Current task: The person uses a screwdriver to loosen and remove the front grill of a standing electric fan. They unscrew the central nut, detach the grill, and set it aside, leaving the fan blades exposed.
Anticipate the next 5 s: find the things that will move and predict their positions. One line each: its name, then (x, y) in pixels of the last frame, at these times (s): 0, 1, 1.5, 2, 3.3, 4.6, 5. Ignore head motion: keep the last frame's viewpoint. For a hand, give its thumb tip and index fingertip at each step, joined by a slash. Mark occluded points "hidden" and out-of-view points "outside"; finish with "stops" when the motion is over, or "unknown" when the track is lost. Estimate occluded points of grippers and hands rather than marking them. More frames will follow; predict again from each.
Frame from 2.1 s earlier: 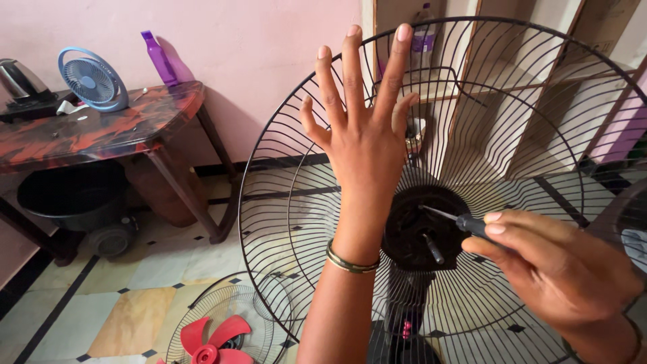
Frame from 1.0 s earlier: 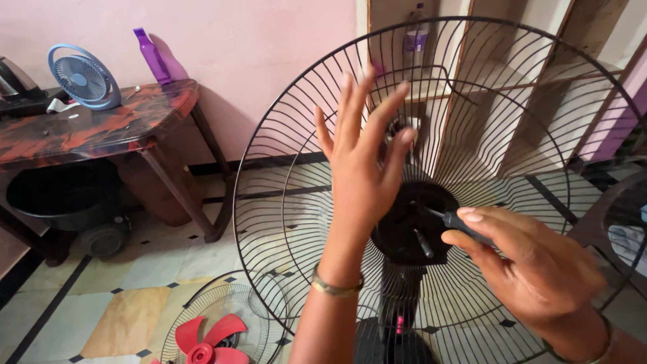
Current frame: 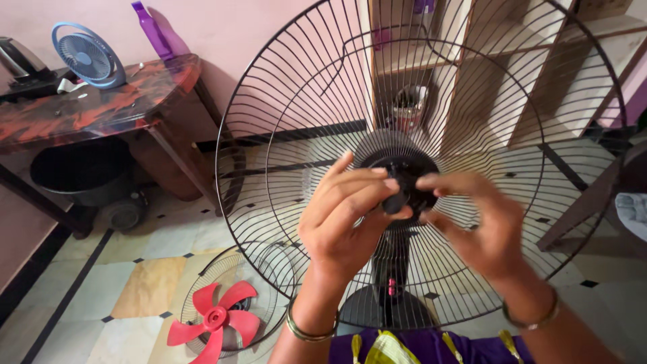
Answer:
large black-handled screwdriver: (400, 194) (388, 225) (390, 212) (378, 207) (374, 207) (371, 200) (383, 206)
left hand: (408, 204)/(388, 185) (401, 251)/(380, 239) (405, 233)/(387, 220) (386, 230)/(364, 218) (379, 235)/(355, 226) (372, 217)/(354, 211) (389, 234)/(387, 230)
right hand: (410, 218)/(423, 175) (391, 214)/(397, 208) (390, 215)/(396, 208) (385, 214)/(393, 208) (383, 215)/(390, 209) (380, 214)/(388, 209) (386, 212)/(391, 208)

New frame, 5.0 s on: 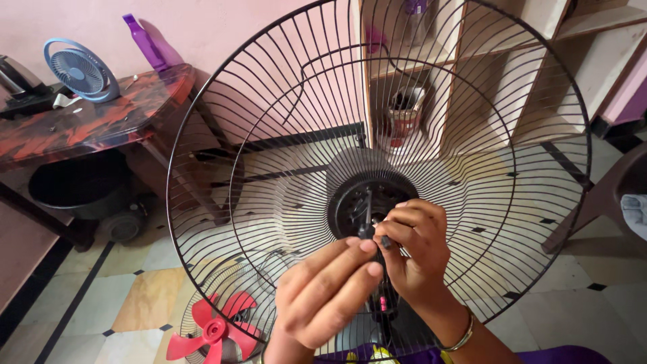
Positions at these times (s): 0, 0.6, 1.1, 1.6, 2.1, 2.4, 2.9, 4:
large black-handled screwdriver: (367, 231) (368, 234) (366, 231) (365, 216) (376, 212) (385, 207) (429, 225) (436, 198)
left hand: (374, 261)/(370, 258) (375, 266)/(373, 266) (374, 263)/(365, 257) (367, 250)/(370, 246) (401, 247)/(395, 231) (398, 221)/(403, 206) (429, 229)/(445, 205) (437, 211)/(456, 187)
right hand: (375, 230)/(380, 227) (377, 230)/(379, 218) (374, 228)/(378, 210) (376, 227)/(378, 210) (383, 233)/(386, 212) (420, 209)/(417, 184) (407, 208)/(405, 193) (405, 184)/(412, 174)

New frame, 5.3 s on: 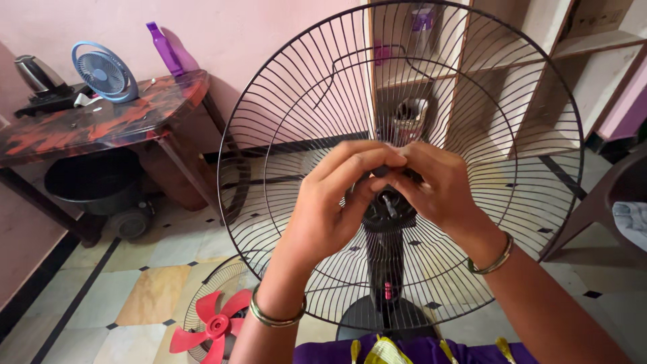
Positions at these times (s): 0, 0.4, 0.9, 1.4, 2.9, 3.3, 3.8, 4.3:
large black-handled screwdriver: (382, 172) (397, 180) (408, 176) (409, 175) (394, 180) (396, 174) (410, 171) (397, 170)
left hand: (389, 185)/(393, 160) (391, 186)/(405, 159) (379, 194)/(407, 181) (404, 232)/(362, 146) (391, 186)/(384, 161) (388, 179)/(384, 159) (384, 178)/(397, 158) (384, 177)/(386, 161)
right hand: (386, 174)/(389, 157) (398, 176)/(393, 161) (394, 191)/(383, 144) (407, 183)/(398, 158) (392, 188)/(386, 169) (391, 183)/(398, 160) (379, 167)/(431, 167) (397, 183)/(399, 152)

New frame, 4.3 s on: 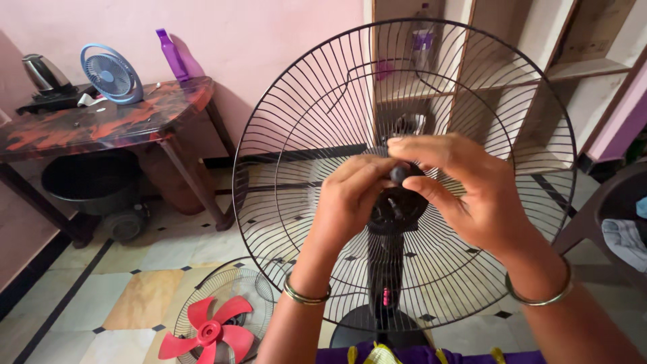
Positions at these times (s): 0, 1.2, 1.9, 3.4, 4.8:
large black-handled screwdriver: (398, 175) (409, 179) (288, 188) outside hidden
left hand: (386, 181)/(389, 166) (398, 189)/(402, 161) (300, 193)/(298, 172) outside (428, 254)/(421, 244)
right hand: (401, 184)/(404, 156) (402, 189)/(415, 165) (443, 179)/(437, 169) outside (446, 231)/(459, 219)

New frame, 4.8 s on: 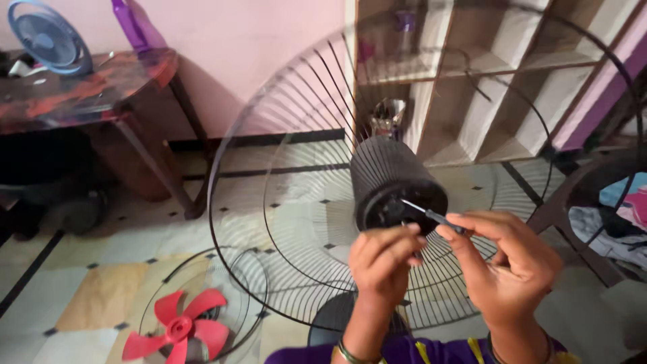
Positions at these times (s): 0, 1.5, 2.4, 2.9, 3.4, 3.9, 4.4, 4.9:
small thin black screwdriver: (435, 215) (436, 173) (431, 173) (429, 177) (438, 170) (430, 162) (424, 174) (430, 180)
left hand: (426, 249)/(419, 240) (423, 197)/(423, 190) (429, 206)/(419, 187) (429, 180)/(437, 156) (429, 174)/(431, 162) (414, 166)/(426, 149) (417, 177)/(423, 163) (422, 178)/(425, 165)
right hand: (447, 226)/(462, 214) (443, 178)/(455, 168) (434, 178)/(442, 167) (433, 180)/(438, 164) (438, 173)/(449, 158) (434, 162)/(442, 154) (435, 175)/(435, 173) (425, 189)/(441, 176)

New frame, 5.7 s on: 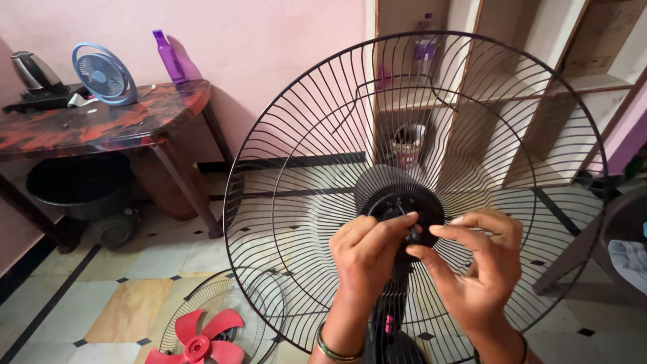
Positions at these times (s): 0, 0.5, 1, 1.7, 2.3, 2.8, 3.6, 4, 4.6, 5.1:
left hand: (405, 228)/(409, 212) (406, 228)/(396, 218) (406, 230)/(400, 209) (401, 227)/(405, 210) (393, 232)/(372, 225) (395, 232)/(377, 218) (396, 234)/(392, 230) (396, 232)/(393, 231) stops
right hand: (408, 248)/(434, 227) (401, 242)/(417, 230) (414, 240)/(417, 225) (402, 246)/(433, 213) (398, 246)/(408, 239) (411, 240)/(409, 235) (422, 238)/(436, 229) (420, 238)/(432, 231) stops

